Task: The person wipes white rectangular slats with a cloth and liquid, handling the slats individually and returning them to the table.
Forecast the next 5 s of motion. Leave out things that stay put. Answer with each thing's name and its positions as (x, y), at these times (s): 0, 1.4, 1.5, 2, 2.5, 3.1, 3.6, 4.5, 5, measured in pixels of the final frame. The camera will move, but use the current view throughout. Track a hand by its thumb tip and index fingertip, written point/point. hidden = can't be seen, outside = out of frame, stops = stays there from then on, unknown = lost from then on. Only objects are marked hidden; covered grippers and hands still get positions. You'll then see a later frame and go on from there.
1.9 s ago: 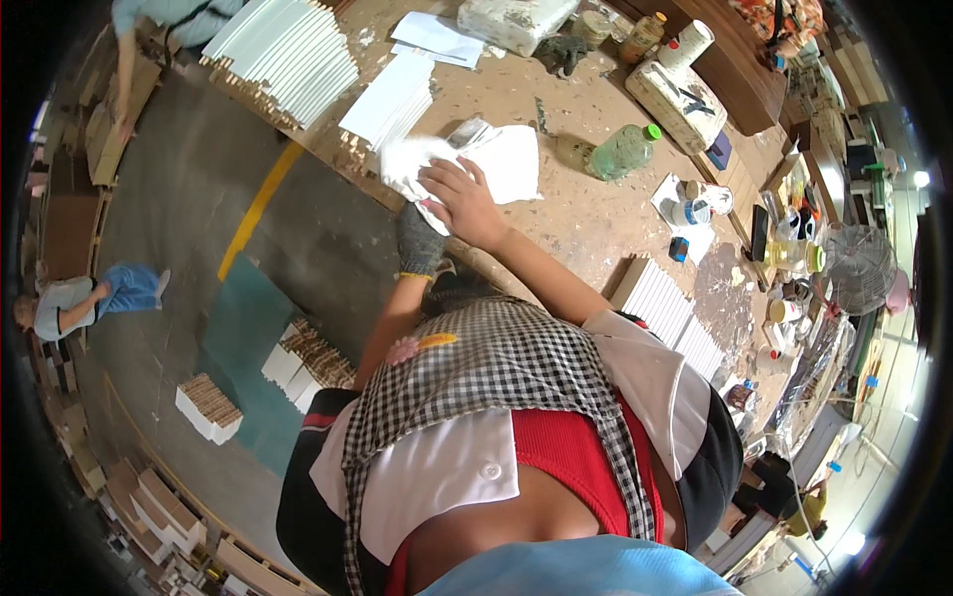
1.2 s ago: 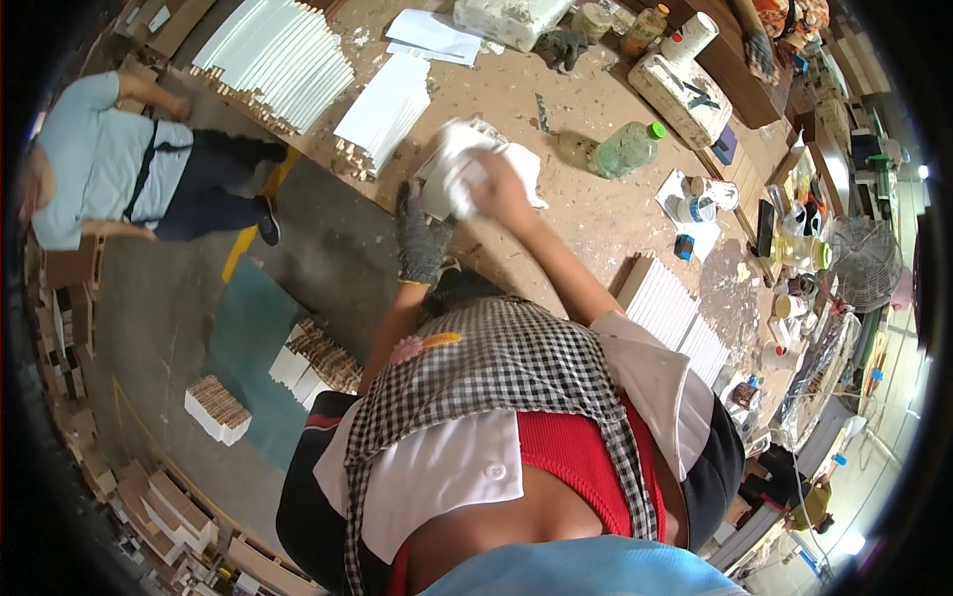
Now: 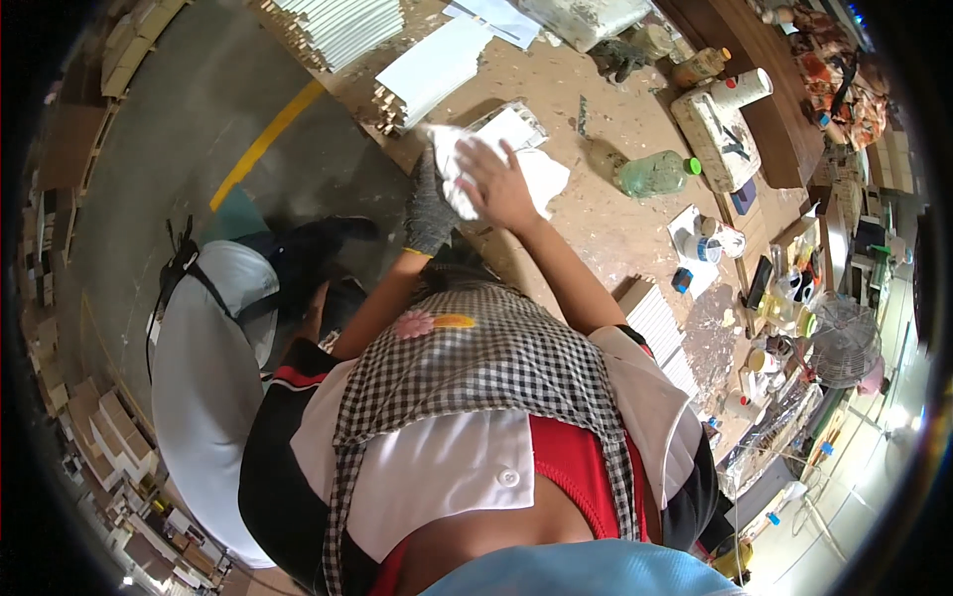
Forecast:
white cloth: (491, 171) (502, 156) (556, 117) (505, 116) (478, 166) (578, 234) (571, 233) stops
bunch of white slats: (491, 131) (492, 149) (493, 151) (479, 152) (481, 150) (483, 147) (482, 142) (503, 150) (501, 146)
small blue and black block: (682, 279) (682, 279) (682, 279) (682, 279) (682, 279) (682, 279) (676, 275) (571, 121) (582, 176)
left hand: (477, 190)/(447, 154) (473, 192)/(445, 149) (479, 189)/(452, 143) (459, 183)/(455, 174) (469, 199)/(454, 173) (450, 181)/(439, 142) (447, 171)/(437, 133) (464, 176)/(463, 134) (466, 177)/(459, 134)
right hand: (465, 177)/(463, 156) (479, 163)/(478, 150) (536, 115)/(537, 109) (516, 118)/(510, 108) (473, 189)/(471, 178) (602, 229)/(606, 222) (668, 276)/(681, 277) (573, 136)/(569, 113) (567, 186)/(575, 165)

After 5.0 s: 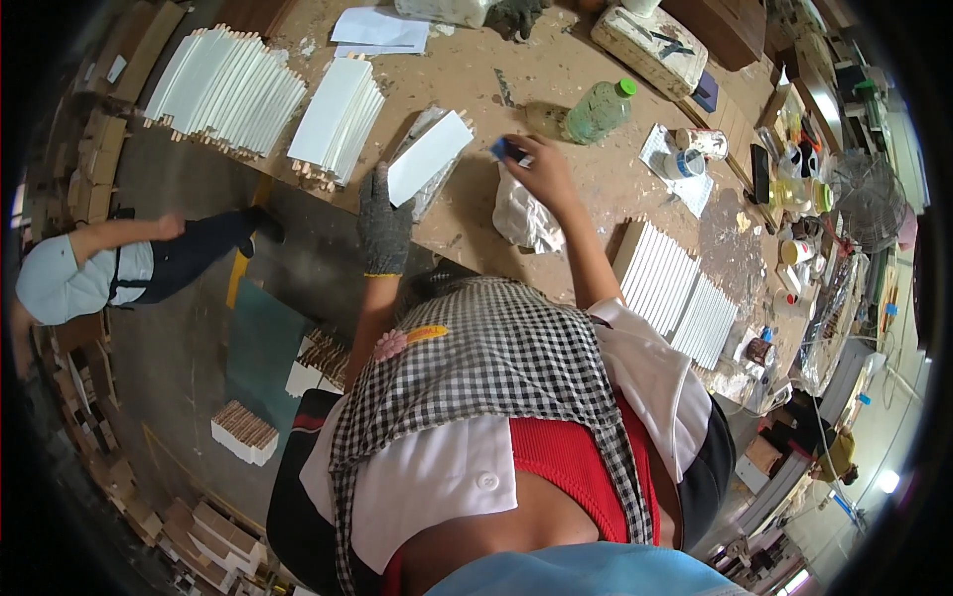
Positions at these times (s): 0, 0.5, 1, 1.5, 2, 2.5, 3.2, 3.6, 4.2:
white cloth: (526, 213) (526, 213) (424, 164) (507, 134) (517, 218) (533, 279) (698, 320) (680, 159) (681, 136)
bunch of white slats: (429, 156) (421, 158) (447, 124) (388, 161) (333, 110) (318, 106) stops
bunch of white slats: hidden hidden hidden hidden hidden (623, 258) (600, 246) (553, 211) (420, 165)
small blue and black block: (508, 150) (673, 208) stops
plastic bottle with green cap: (599, 112) (599, 112) (599, 112) (599, 112) (599, 112) (599, 112) (599, 112) (599, 112) (635, 106)
left hand: (411, 200)/(383, 167) (419, 209)/(371, 176) (405, 195)/(385, 168) (387, 218)/(337, 189) (349, 160)/(292, 135) (338, 140)/(282, 116) (598, 263)/(580, 244) (526, 212)/(528, 208) (409, 189)/(377, 169)
right hand: (508, 164)/(507, 140) (617, 177)/(621, 168) (425, 202)/(413, 185) (526, 115)/(521, 106) (543, 201)/(532, 193) (550, 269)/(539, 259) (718, 344)/(719, 317) (670, 143)/(687, 125) (699, 113)/(701, 111)

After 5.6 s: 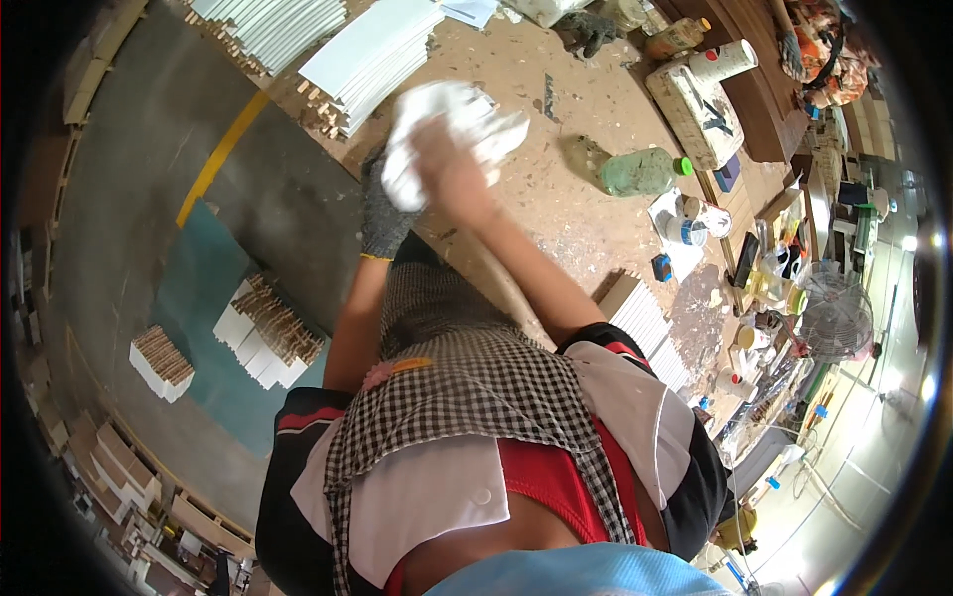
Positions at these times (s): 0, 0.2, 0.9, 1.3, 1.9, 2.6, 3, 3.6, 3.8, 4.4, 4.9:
white cloth: (444, 134) (515, 89) (418, 156) (461, 136) (455, 159) (447, 152) (450, 157) (486, 136) (480, 114) (474, 149) (531, 140)
bunch of white slats: hidden (448, 145) (469, 112) hidden hidden hidden hidden (431, 154) (437, 155) (441, 153) (444, 151)
left hand: (431, 185)/(411, 152) (435, 189)/(401, 150) (414, 170)/(394, 146) (424, 177)/(406, 153) (424, 195)/(414, 159) (436, 187)/(387, 145) (430, 183)/(384, 144) (429, 187)/(389, 147) (426, 176)/(395, 139) (430, 182)/(385, 146) (432, 192)/(400, 155)
right hand: (429, 157)/(424, 136) (509, 105)/(507, 99) (419, 171)/(413, 150) (458, 141)/(451, 130) (477, 163)/(472, 138) (440, 192)/(429, 165) (456, 185)/(443, 162) (462, 150)/(465, 144) (453, 147)/(448, 125) (457, 178)/(438, 154) (545, 95)/(546, 91)

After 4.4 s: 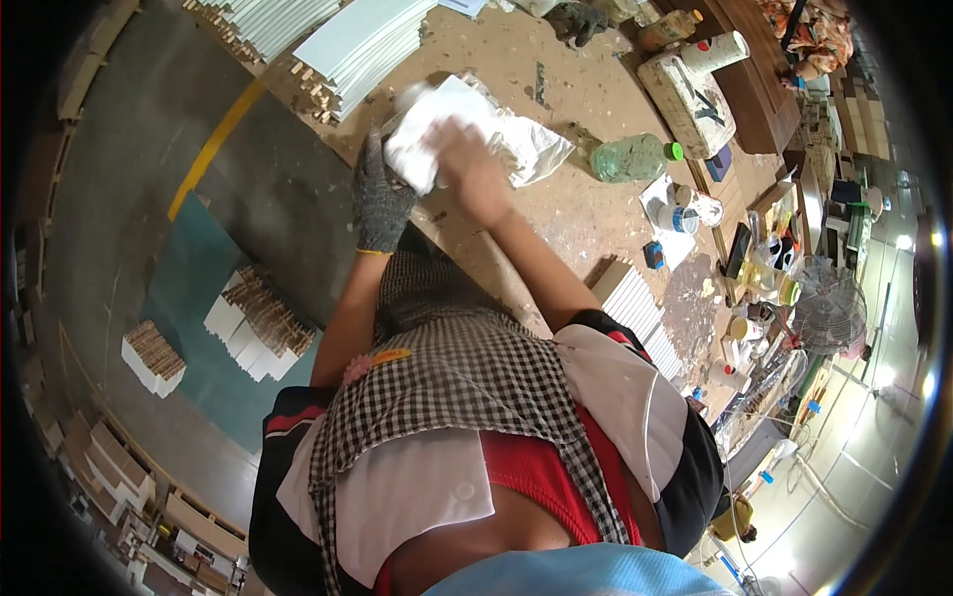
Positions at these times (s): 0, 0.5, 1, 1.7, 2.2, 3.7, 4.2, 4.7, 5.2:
white cloth: (462, 131) (518, 121) (521, 118) (523, 173) (539, 202) stops
bunch of white slats: (429, 137) (432, 134) (447, 140) (426, 126) (431, 118) (352, 13) (360, 17) stops
bunch of white slats: hidden hidden hidden hidden hidden hidden (587, 289) (593, 273) (593, 246)
small blue and black block: (654, 255) (654, 255) (654, 255) (654, 255) (643, 221) (673, 235) (662, 248) stops
left hand: (418, 166)/(374, 131) (420, 175)/(389, 139) (421, 175)/(406, 150) (411, 172)/(379, 132) (398, 156)/(385, 112) (344, 58)/(302, 20) (309, 64)/(298, 25) (496, 180)/(507, 149) (525, 256)/(546, 237)
right hand: (446, 162)/(427, 138) (533, 81)/(534, 77) (543, 80)/(536, 86) (543, 153)/(547, 162) (621, 228)/(632, 209) (658, 243)/(666, 229) (622, 303)/(637, 297) (562, 294)/(599, 288) (575, 279)/(590, 277)

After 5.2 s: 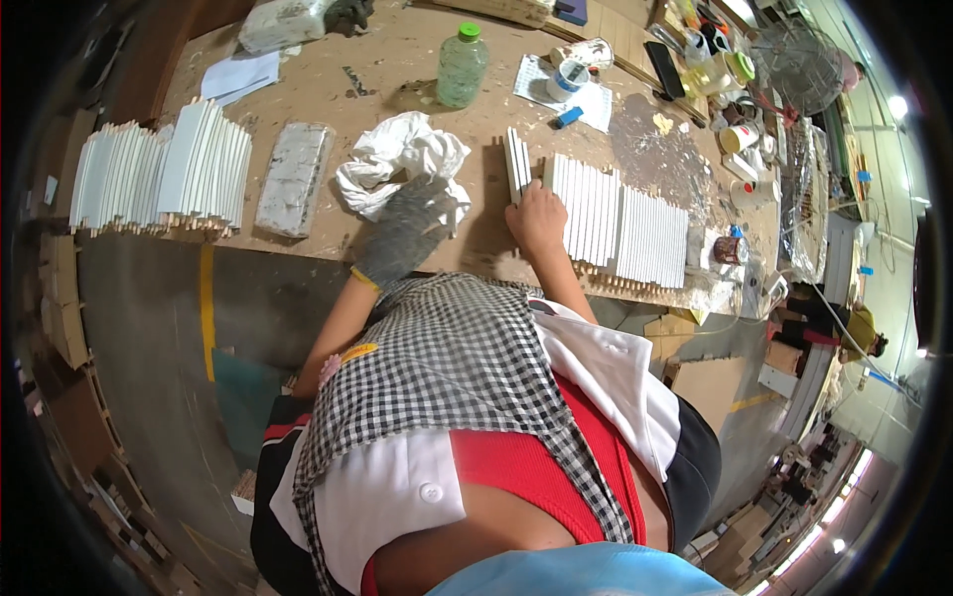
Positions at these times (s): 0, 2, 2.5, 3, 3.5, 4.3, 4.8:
white cloth: (402, 164) (482, 110) (501, 111) (473, 116) (400, 142) (406, 125) (377, 130)
bunch of white slats: (517, 164) (374, 122) (276, 180) (286, 176) (300, 165) (301, 169) (295, 190)
plastic bottle with green cap: (462, 67) (456, 68) (562, 84) (436, 58) (427, 46) stops
left hand: (441, 222)/(444, 192) (378, 157)/(343, 140) (287, 216)/(248, 211) (305, 218)/(257, 212) stops
right hand: (520, 206)/(533, 193) (466, 48)/(473, 18) (575, 92)/(556, 84) (443, 30)/(456, 8) (301, 234)/(283, 217) (351, 99)/(341, 88) (285, 169)/(280, 154)

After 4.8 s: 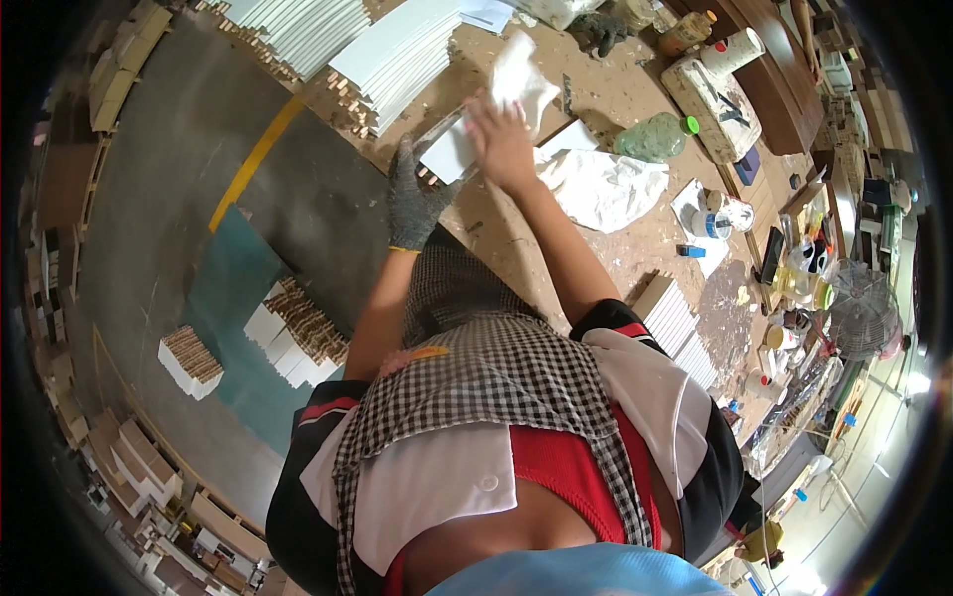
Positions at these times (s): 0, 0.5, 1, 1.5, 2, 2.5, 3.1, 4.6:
white cloth: (566, 161) (555, 158) (578, 189) (581, 172) (556, 175) (571, 167) (556, 170) (560, 184)
bunch of white slats: (454, 146) (484, 87) (484, 90) (447, 139) (458, 139) (451, 141) (449, 141) (467, 134)
left hand: (457, 177)/(416, 136) (447, 157)/(423, 122) (490, 131)/(480, 104) (419, 166)/(420, 153) (443, 181)/(438, 165) (439, 175)/(395, 148) (444, 180)/(413, 149) (449, 176)/(401, 137)
right hand: (466, 127)/(465, 109) (482, 162)/(462, 138) (597, 188)/(592, 177) (584, 154)/(592, 127) (464, 172)/(438, 147) (566, 107)/(576, 92) (454, 152)/(438, 132) (463, 176)/(439, 169)

